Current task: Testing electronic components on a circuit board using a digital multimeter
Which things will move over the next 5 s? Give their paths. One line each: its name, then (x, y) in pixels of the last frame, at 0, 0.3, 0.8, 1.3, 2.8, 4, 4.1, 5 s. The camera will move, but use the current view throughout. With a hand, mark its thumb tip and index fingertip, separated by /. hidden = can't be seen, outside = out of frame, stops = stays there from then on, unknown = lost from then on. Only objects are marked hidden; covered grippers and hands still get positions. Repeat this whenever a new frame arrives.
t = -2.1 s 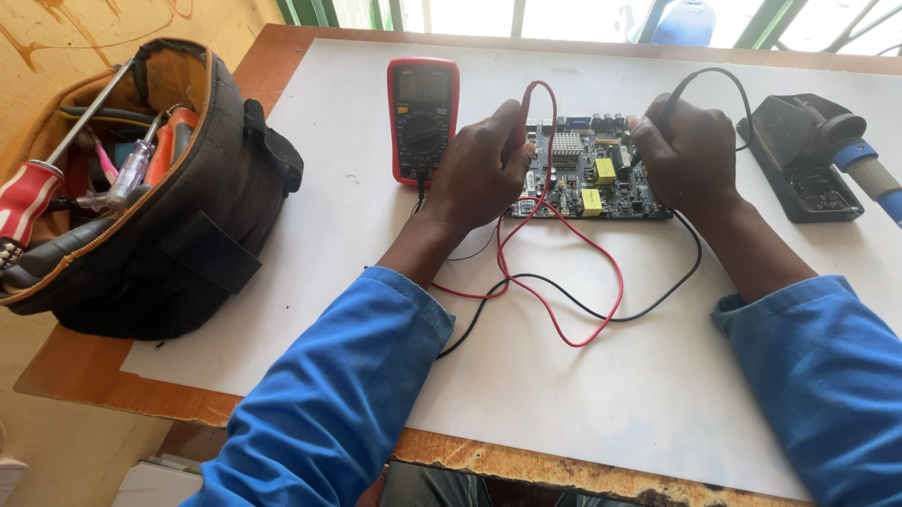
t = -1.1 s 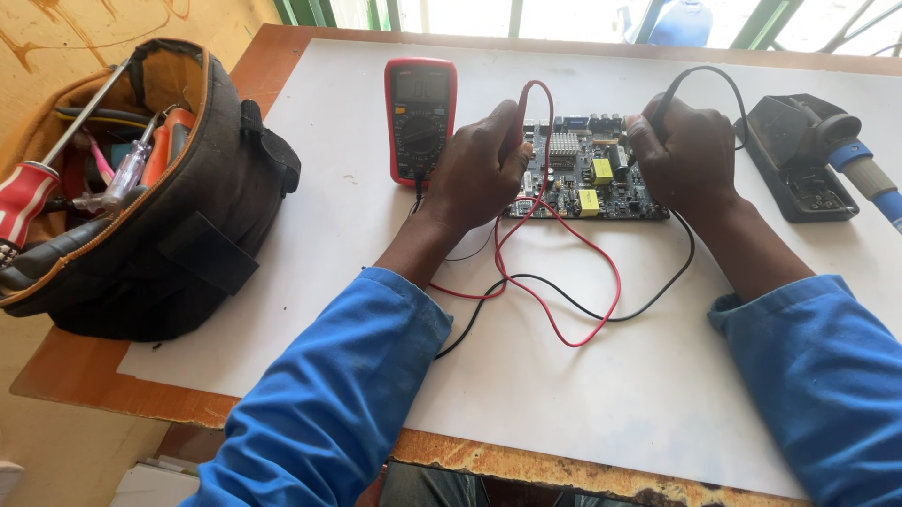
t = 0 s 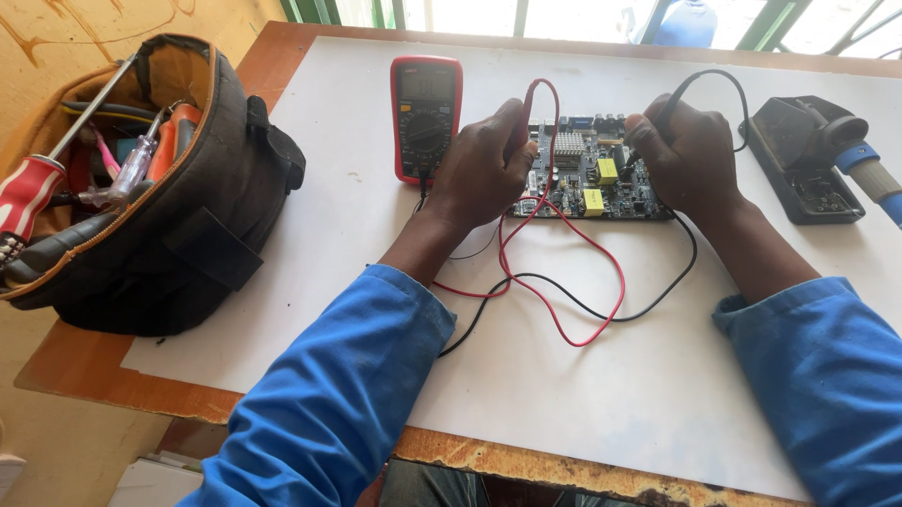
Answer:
right hand: (635, 118)/(642, 139) (633, 120)/(640, 138) (634, 122)/(643, 139) (636, 123)/(647, 141) (637, 120)/(643, 136) (624, 117)/(617, 135) (619, 120)/(615, 138) (614, 126)/(609, 134)

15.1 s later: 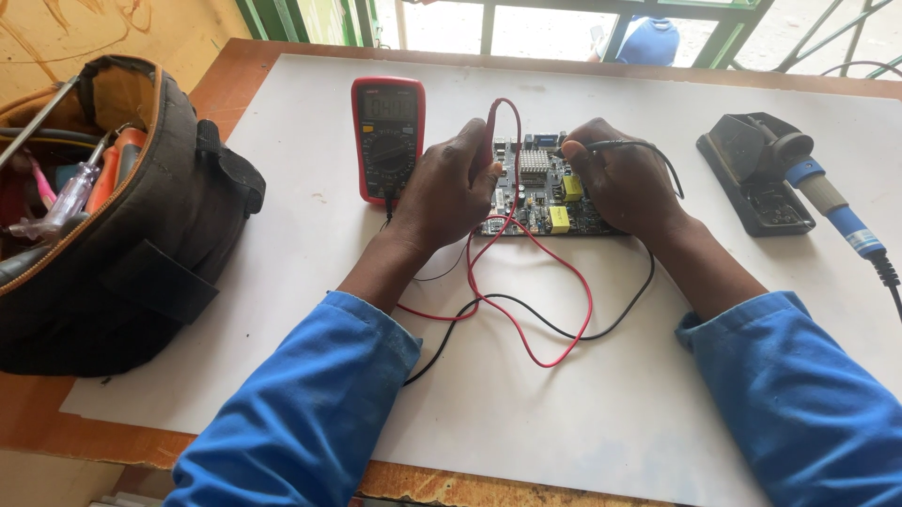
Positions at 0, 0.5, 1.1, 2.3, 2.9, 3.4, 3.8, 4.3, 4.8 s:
red multimeter test probe: (485, 145) (485, 146) (486, 145) (486, 145) (485, 145) (487, 146) (507, 163) (519, 177) (519, 177)
black multimeter test probe: (596, 146) (597, 146) (607, 141) (602, 143) (600, 142) (612, 135) (596, 144) stops
left hand: (496, 164)/(493, 161) (496, 161)/(493, 159) (495, 161)/(492, 161) (495, 160)/(494, 160) (495, 162)/(494, 160) (498, 160)/(495, 161) (541, 177)/(530, 170) (538, 190)/(542, 187) (536, 190)/(540, 185)
right hand: (566, 141)/(572, 148) (565, 141)/(571, 148) (577, 128)/(576, 148) (569, 138)/(573, 151) (569, 135)/(575, 149) (591, 118)/(585, 148) (574, 134)/(565, 173) (582, 126)/(566, 160) (580, 127)/(564, 161)

